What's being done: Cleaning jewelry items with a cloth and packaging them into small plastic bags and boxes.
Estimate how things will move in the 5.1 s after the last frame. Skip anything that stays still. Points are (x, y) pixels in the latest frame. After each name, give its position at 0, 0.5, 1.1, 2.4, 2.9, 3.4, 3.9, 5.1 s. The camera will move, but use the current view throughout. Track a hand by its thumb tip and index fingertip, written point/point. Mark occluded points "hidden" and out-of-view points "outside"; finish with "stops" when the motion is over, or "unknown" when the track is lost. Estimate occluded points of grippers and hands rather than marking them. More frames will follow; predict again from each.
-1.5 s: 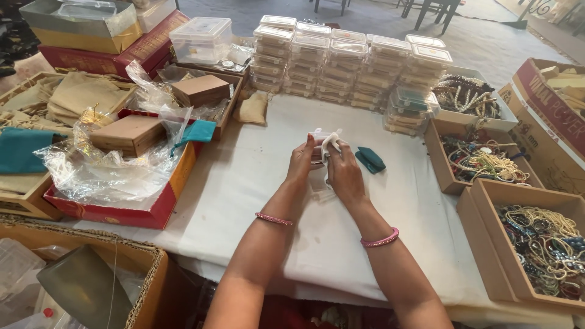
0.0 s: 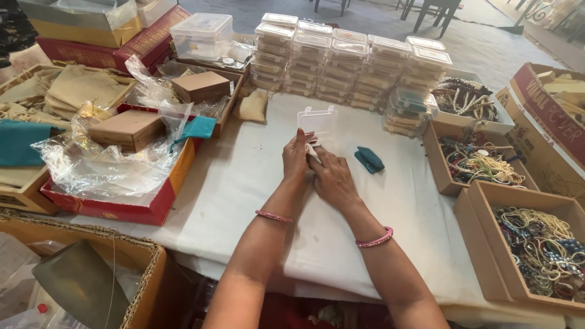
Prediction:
small clear hinged plastic box: (316, 135) (321, 134) (314, 138) (307, 135) (310, 137) (307, 134) (306, 129) (299, 136)
white wiping cloth: (313, 153) (323, 155) (315, 172) (316, 152) (321, 161) (329, 143) (316, 141) (326, 153)
left hand: (300, 130)/(314, 135) (309, 131)/(317, 136) (312, 136)/(318, 137) (302, 138)/(312, 139) (308, 142)/(316, 142) (303, 135)/(310, 132) (305, 138)/(314, 136) (294, 130)/(296, 131)
right hand: (318, 175)/(308, 157) (321, 172)/(321, 150) (311, 180)/(314, 167) (317, 168)/(314, 150) (317, 169)/(321, 154) (331, 154)/(337, 146) (312, 166)/(311, 150) (340, 143)/(330, 138)

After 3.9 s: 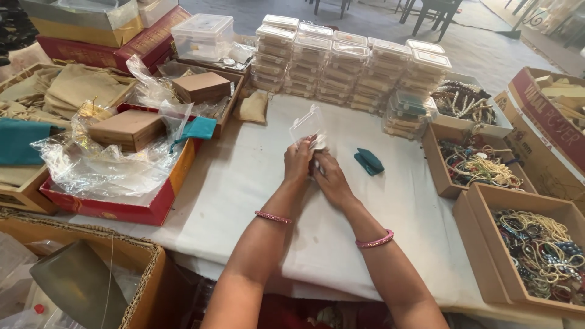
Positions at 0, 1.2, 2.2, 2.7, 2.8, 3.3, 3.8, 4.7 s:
small clear hinged plastic box: (308, 132) (302, 139) (314, 145) (320, 129) (326, 132) (313, 133) (312, 135) (322, 131)
white wiping cloth: (319, 143) (329, 156) (329, 145) (331, 138) (338, 142) (324, 145) (327, 147) (317, 148)
left hand: (307, 141)/(317, 138) (297, 133)/(298, 134) (293, 130)/(323, 132) (316, 137)/(326, 132) (324, 142)/(331, 136) (311, 135)/(325, 132) (304, 136)/(323, 134) (310, 136)/(326, 131)
right hand: (314, 169)/(314, 153) (342, 146)/(333, 141) (330, 157)/(331, 142) (327, 156)/(322, 143) (334, 153)/(331, 147) (315, 164)/(315, 158) (314, 164)/(318, 155) (321, 163)/(321, 146)

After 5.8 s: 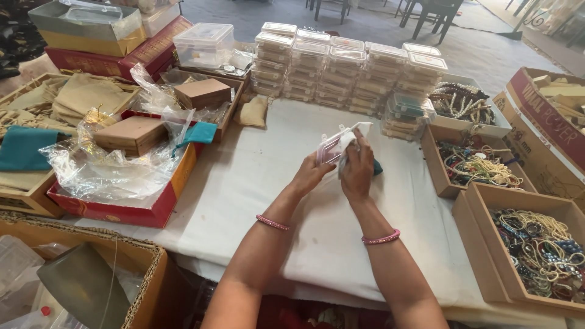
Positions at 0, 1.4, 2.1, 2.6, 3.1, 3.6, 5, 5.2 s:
small clear hinged plastic box: (331, 151) (326, 149) (320, 147) (330, 152) (333, 153) (331, 150) (309, 141) (302, 134)
white wiping cloth: (350, 138) (332, 145) (336, 143) (360, 137) (358, 139) (350, 137) (339, 142) (325, 146)
left hand: (333, 161)/(337, 149) (331, 166)/(332, 153) (310, 137)/(321, 128) (326, 146)/(336, 137) (329, 147)/(340, 142) (344, 170)/(340, 147) (303, 138)/(312, 127) (303, 136)/(309, 124)
right hand: (347, 152)/(348, 141) (330, 157)/(328, 154) (330, 158)/(326, 155) (352, 147)/(350, 139) (354, 151)/(351, 140) (341, 153)/(346, 136) (333, 159)/(331, 147) (329, 166)/(324, 147)

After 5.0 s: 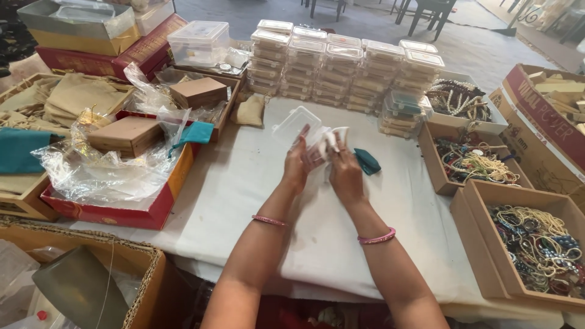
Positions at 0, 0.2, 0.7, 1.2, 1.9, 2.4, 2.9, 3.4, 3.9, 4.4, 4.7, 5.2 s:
small clear hinged plastic box: (305, 139) (298, 132) (308, 131) (337, 140) (297, 134) (331, 133) (303, 134) (309, 134) (323, 134) (287, 133) (279, 137) (293, 143)
white wiping cloth: (335, 140) (321, 144) (339, 139) (359, 138) (323, 140) (344, 142) (322, 144) (322, 155) (340, 137) (328, 147) (326, 152) (326, 152)
folded teal pouch: (367, 162) (367, 162) (367, 162) (367, 162) (367, 162) (367, 162) (367, 162) (367, 162) (367, 162) (367, 162) (360, 152) (368, 152)
left hand: (299, 136)/(307, 124) (299, 134)/(305, 122) (319, 143)/(315, 129) (332, 150)/(338, 147) (273, 135)/(291, 118) (312, 140)/(295, 129) (300, 137)/(314, 135) (307, 145)/(314, 135) (319, 140)/(321, 127) (286, 129)/(289, 126) (260, 127)/(262, 119) (264, 131)/(270, 125)
right hand: (329, 157)/(327, 144) (326, 163)/(320, 144) (331, 154)/(334, 137) (347, 150)/(348, 141) (305, 170)/(312, 144) (324, 153)/(340, 147) (312, 166)/(313, 148) (317, 159)/(320, 144) (323, 157)/(329, 137) (320, 163)/(320, 149) (360, 153)/(364, 144) (369, 160)/(372, 149)

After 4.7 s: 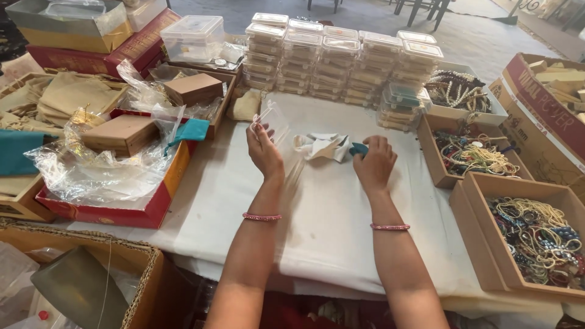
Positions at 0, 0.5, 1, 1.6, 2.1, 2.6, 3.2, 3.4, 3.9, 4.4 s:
small clear hinged plastic box: (278, 135) (292, 140) (306, 172) (312, 174) (315, 166) (317, 173) (317, 165) (314, 163) stops
white wiping cloth: (322, 147) (322, 147) (322, 147) (322, 147) (322, 147) (319, 146) (396, 162) (395, 153) stops
folded teal pouch: (359, 149) (367, 149) (309, 175) (313, 178) (315, 170) (317, 170) (316, 162) (315, 162) stops
left hand: (258, 125)/(260, 117) (262, 129)/(269, 123) (297, 140)/(294, 133) (313, 182)/(285, 125) (318, 171)/(306, 135) (314, 192)/(314, 160) (319, 179)/(313, 150) (324, 174)/(315, 147) (302, 178)/(303, 146) (307, 186)/(305, 147)
right hand: (359, 149)/(364, 140) (369, 156)/(371, 145) (317, 180)/(310, 168) (319, 175)/(327, 172) (324, 159)/(334, 152) (328, 156)/(326, 153) (359, 152)/(368, 142) (326, 161)/(325, 149) (324, 174)/(322, 156) (316, 178)/(318, 158)

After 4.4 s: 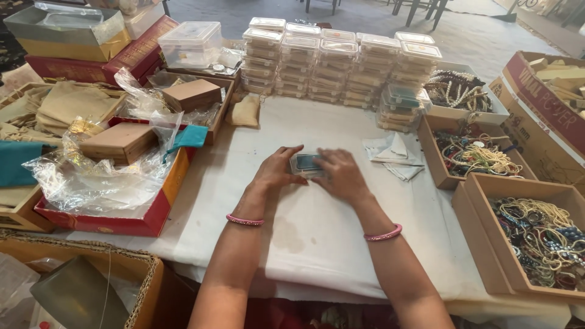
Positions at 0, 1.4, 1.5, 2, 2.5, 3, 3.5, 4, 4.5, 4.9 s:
small clear hinged plastic box: (308, 164) (356, 111) stops
white wiping cloth: (394, 155) (394, 155) (394, 155) (394, 155) (394, 155) (394, 155) (381, 145) (309, 163) (340, 147) (361, 161)
folded teal pouch: (308, 163) (356, 109) stops
cream bead necklace: hidden hidden hidden hidden (459, 142) (320, 174) (336, 175) (296, 167) (321, 163) (316, 165)
left hand: (305, 187)/(302, 147) (305, 189)/(302, 156) (306, 189)/(303, 156) (307, 189)/(304, 161) (310, 190)/(306, 162) (312, 185)/(308, 150) (302, 176)/(299, 168) (287, 164)/(289, 158) (301, 164)/(301, 164) (294, 164)/(292, 166)
right hand: (314, 179)/(315, 159) (346, 130)/(350, 129) (348, 133)/(350, 134) (460, 141)/(460, 139) (449, 121)/(446, 126) (320, 156)/(318, 145) (378, 157)/(385, 153) (311, 173)/(318, 171) (346, 158)/(351, 145) (344, 163)/(335, 163)

